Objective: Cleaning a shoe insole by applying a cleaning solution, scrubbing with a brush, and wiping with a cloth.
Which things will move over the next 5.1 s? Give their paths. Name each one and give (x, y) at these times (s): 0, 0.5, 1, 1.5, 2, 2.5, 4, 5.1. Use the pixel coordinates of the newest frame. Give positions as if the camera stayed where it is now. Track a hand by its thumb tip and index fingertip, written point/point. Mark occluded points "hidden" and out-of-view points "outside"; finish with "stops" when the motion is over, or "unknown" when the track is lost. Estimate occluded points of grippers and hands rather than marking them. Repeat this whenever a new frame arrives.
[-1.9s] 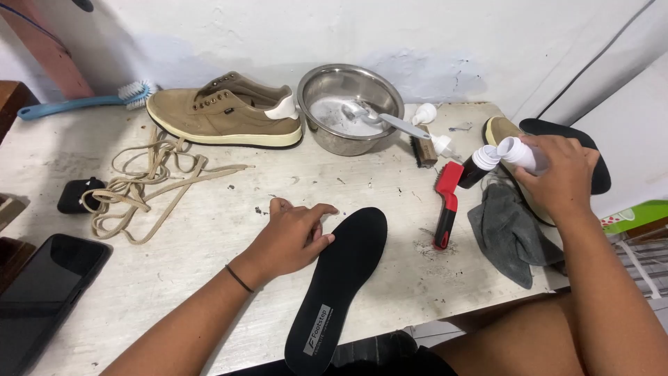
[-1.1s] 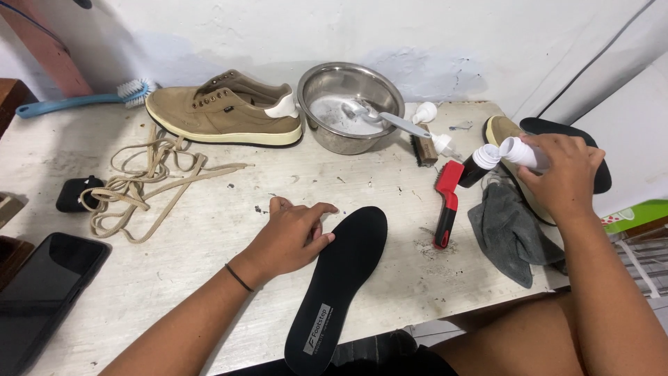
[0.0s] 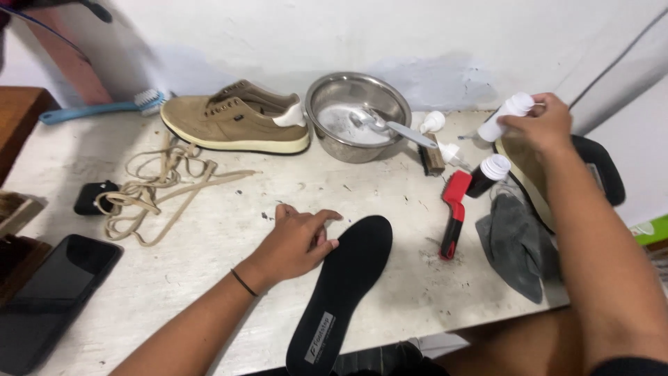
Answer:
white plastic bottle: (504, 117) (485, 120) stops
black bottle with white neck: (486, 175) (486, 175) (487, 177) (493, 299) (490, 374) outside (502, 276) (502, 275)
left hand: (337, 243)/(342, 223) (336, 243)/(343, 224) (336, 241)/(340, 219) (339, 242)/(345, 227) (339, 243)/(345, 227) (337, 243)/(344, 226) (340, 245)/(343, 222) (368, 273)/(343, 213)
right hand: (500, 122)/(525, 103) (526, 99)/(533, 92) (477, 185)/(493, 164) (483, 325)/(494, 281) outside/(493, 356) outside/(482, 374) (489, 285)/(515, 264) (489, 282)/(514, 266)

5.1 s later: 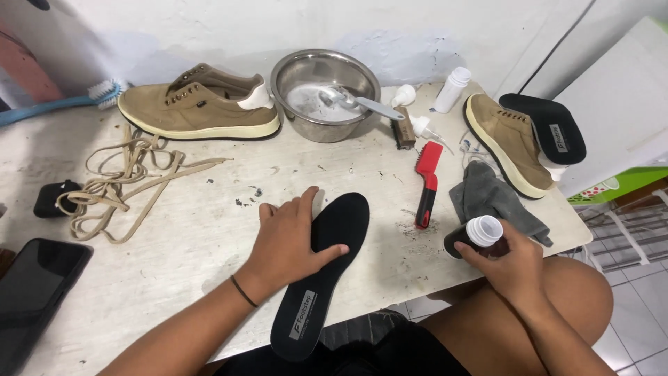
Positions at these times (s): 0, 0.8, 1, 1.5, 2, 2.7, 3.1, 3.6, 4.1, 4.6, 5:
white pump cap with tube: (421, 126) (421, 126) (421, 126) (429, 109) (564, 162) (504, 211) (504, 208) (523, 207) (525, 213) (514, 216) (519, 207)
black insole with gray label: (318, 272) (302, 243) stops
left hand: (343, 247)/(316, 191) (289, 188)/(273, 173) (290, 188)/(277, 170) (290, 186)/(277, 168) (288, 187)/(279, 171) (289, 189)/(281, 174) (290, 189)/(282, 174) (291, 189)/(283, 175) (291, 190)/(283, 175) (303, 205)/(283, 178) (294, 186)/(279, 208)
right hand: (462, 246)/(484, 228) (514, 234)/(510, 168) (483, 123)/(483, 111) (424, 124)/(435, 104) (567, 185)/(561, 142) (497, 232)/(501, 198) (499, 231)/(500, 194) (513, 229)/(522, 194) (514, 230)/(520, 200) (502, 236)/(505, 205) (505, 228)/(513, 193)

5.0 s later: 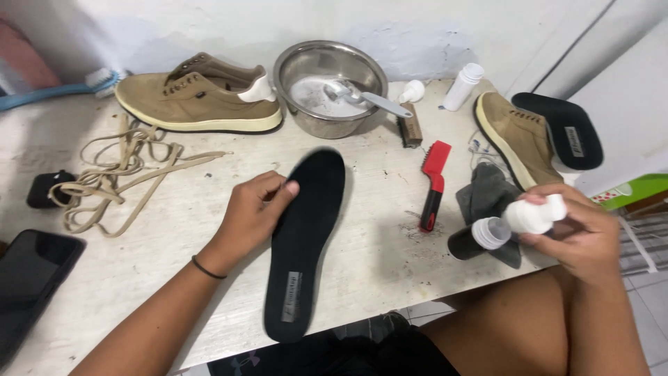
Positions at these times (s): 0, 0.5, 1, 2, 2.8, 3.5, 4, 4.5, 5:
white pump cap with tube: (533, 215) (530, 214) (533, 229) (515, 218) (533, 213) (543, 229) (549, 233) (547, 238) (557, 227)
black insole with gray label: (302, 242) (291, 247) (291, 247) (291, 247) (291, 247) (340, 235) (338, 243) stops
gray cleaning cloth: (490, 201) (490, 201) (503, 205) (300, 236) (329, 194) (346, 184) (341, 187) (340, 204) (366, 201)
left hand: (295, 184)/(278, 206) (375, 214)/(385, 207) (496, 198)/(502, 199) (290, 242)/(308, 207) (298, 197)/(324, 172) (303, 188)/(318, 162) (333, 220)/(336, 190) (345, 258)/(338, 204) (332, 206)/(331, 184)
right hand: (516, 235)/(528, 200) (514, 232)/(521, 200) (518, 248)/(532, 222) (505, 235)/(509, 202) (516, 228)/(532, 199) (523, 247)/(539, 217) (528, 246)/(548, 225) (534, 258)/(542, 228) (540, 240)/(554, 214)

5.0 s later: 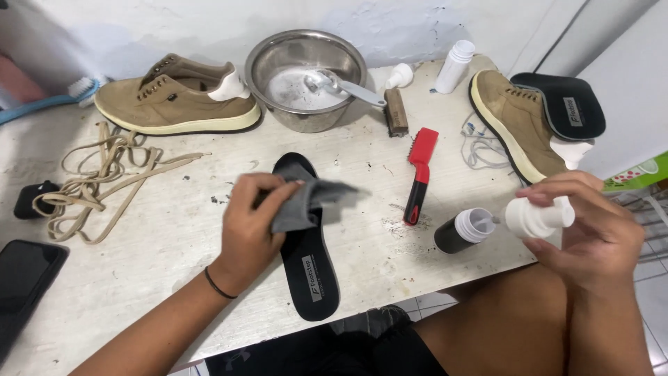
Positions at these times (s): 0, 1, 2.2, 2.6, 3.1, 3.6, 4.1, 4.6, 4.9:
black bottle with white neck: (461, 231) (461, 231) (461, 231) (473, 227) (460, 270) (458, 273) (458, 268) (473, 215) (462, 207)
white pump cap with tube: (536, 217) (543, 217) (476, 181) stops
black insole with gray label: (305, 238) (285, 265) (284, 270) (284, 270) (285, 269) (265, 241) stops
gray cleaning cloth: (303, 203) (302, 185) (296, 202) (299, 211) (303, 226) (305, 235) (306, 235) (302, 231) (283, 208)
left hand: (299, 205)/(293, 182) (274, 198)/(294, 178) (286, 237)/(312, 204) (290, 248)/(317, 214) (310, 256)/(319, 221) (302, 252)/(313, 229) (296, 255)/(313, 229) (289, 242)/(311, 223) (266, 220)/(292, 199)
right hand: (519, 232)/(534, 202) (529, 233)/(537, 202) (484, 259)/(481, 184) (467, 251)/(474, 213) (442, 286)/(447, 245) (448, 268)/(447, 253) (449, 264)/(446, 248) (459, 227)/(471, 190) (454, 236)/(476, 165)

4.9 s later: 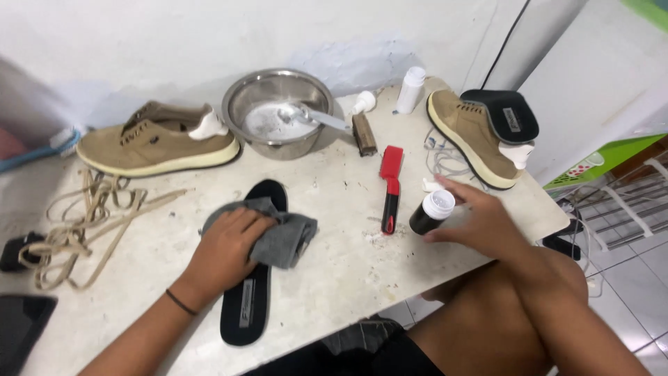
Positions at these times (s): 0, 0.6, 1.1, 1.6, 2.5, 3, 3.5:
white plastic bottle: (410, 91) (410, 89) (453, 102) (474, 172) (473, 178) (471, 179) (450, 128)
left hand: (253, 246)/(275, 223) (264, 255)/(276, 222) (262, 253)/(279, 224) (262, 252)/(276, 225) (264, 252)/(277, 224) (263, 254)/(277, 224) (256, 252)/(277, 225)
right hand: (427, 239)/(438, 174) (397, 98)/(424, 77) (444, 119)/(459, 91) (469, 181)/(473, 159) (467, 179)/(470, 164) (460, 179)/(469, 166) (443, 141)/(463, 109)

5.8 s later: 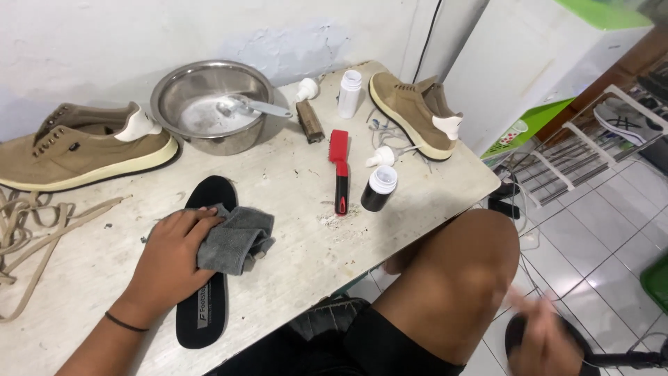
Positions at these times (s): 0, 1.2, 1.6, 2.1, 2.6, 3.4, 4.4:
white pump cap with tube: (382, 157) (428, 136) (393, 163) (386, 167) (385, 174) stops
gray cleaning cloth: (227, 237) (232, 238) (220, 247) (208, 246) stops
left hand: (225, 262)/(222, 220) (224, 256)/(219, 216) (222, 297)/(219, 202) (339, 243)/(329, 203) (384, 208)/(358, 162) (384, 204)/(361, 166) (385, 202)/(363, 166)
right hand: (541, 288)/(557, 273) (425, 152)/(422, 123) (394, 175)/(385, 155) (388, 182)/(377, 159) (385, 191)/(375, 162) (383, 195)/(387, 130) (383, 199)/(393, 118)

